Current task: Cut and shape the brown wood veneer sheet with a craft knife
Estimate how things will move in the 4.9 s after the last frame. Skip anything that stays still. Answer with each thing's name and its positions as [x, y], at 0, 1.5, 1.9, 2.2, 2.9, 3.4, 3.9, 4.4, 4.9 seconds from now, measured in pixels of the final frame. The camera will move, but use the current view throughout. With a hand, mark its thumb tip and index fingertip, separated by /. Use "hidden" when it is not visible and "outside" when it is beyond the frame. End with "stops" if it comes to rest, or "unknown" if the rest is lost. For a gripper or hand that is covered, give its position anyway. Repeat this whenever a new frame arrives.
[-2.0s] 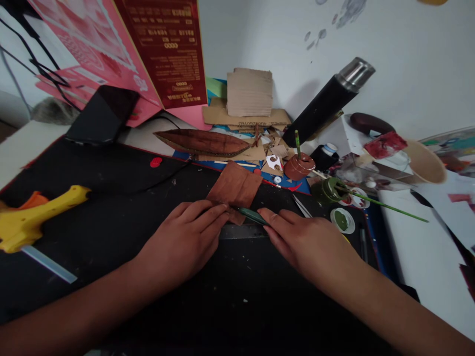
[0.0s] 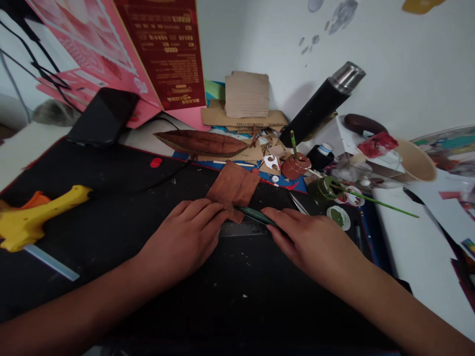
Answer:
green craft knife: [260, 217] [255, 202] [259, 208] [269, 202] [278, 209] [285, 208] [280, 205] [281, 205] [278, 210]
brown wood veneer sheet: [232, 192] [238, 198] [238, 204] [239, 205] [236, 205] [235, 205] [239, 215] [244, 218] [225, 210]
left hand: [218, 228]/[229, 214] [219, 229]/[225, 222] [223, 240]/[227, 239] [220, 225]/[228, 216] [232, 193]/[239, 173] [231, 185]/[232, 170] [224, 215]/[242, 190] [225, 233]/[262, 199] [220, 231]/[230, 188]
right hand: [271, 226]/[262, 212] [259, 210]/[252, 199] [263, 216]/[254, 204] [271, 210]/[263, 198] [282, 217]/[272, 203] [286, 216]/[275, 201] [284, 215]/[273, 200] [283, 214]/[273, 200] [280, 217]/[270, 202]

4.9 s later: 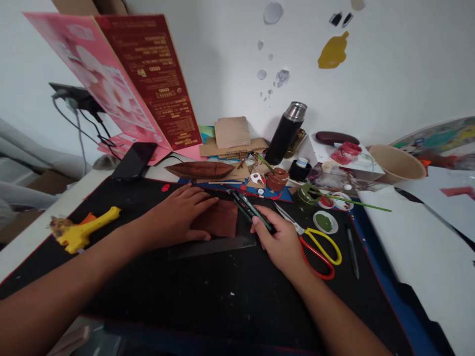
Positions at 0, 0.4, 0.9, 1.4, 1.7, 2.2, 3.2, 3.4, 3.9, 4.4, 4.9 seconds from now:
green craft knife: [255, 213] [255, 213] [249, 213] [250, 215] [247, 212] [235, 208] [230, 204] [230, 203] [228, 203] stops
brown wood veneer sheet: [215, 219] [190, 197] [204, 206] [202, 215] [203, 217] [205, 215] [206, 210] stops
left hand: [211, 235]/[219, 201] [189, 214]/[185, 185] [207, 218]/[195, 193] [201, 232]/[192, 208] [204, 221]/[204, 207] [211, 224]/[218, 213] stops
right hand: [254, 217]/[249, 208] [254, 218]/[249, 208] [252, 219]/[247, 209] [251, 221]/[246, 211] [248, 218]/[245, 210] [237, 212]/[232, 205] [234, 207]/[229, 200] stops

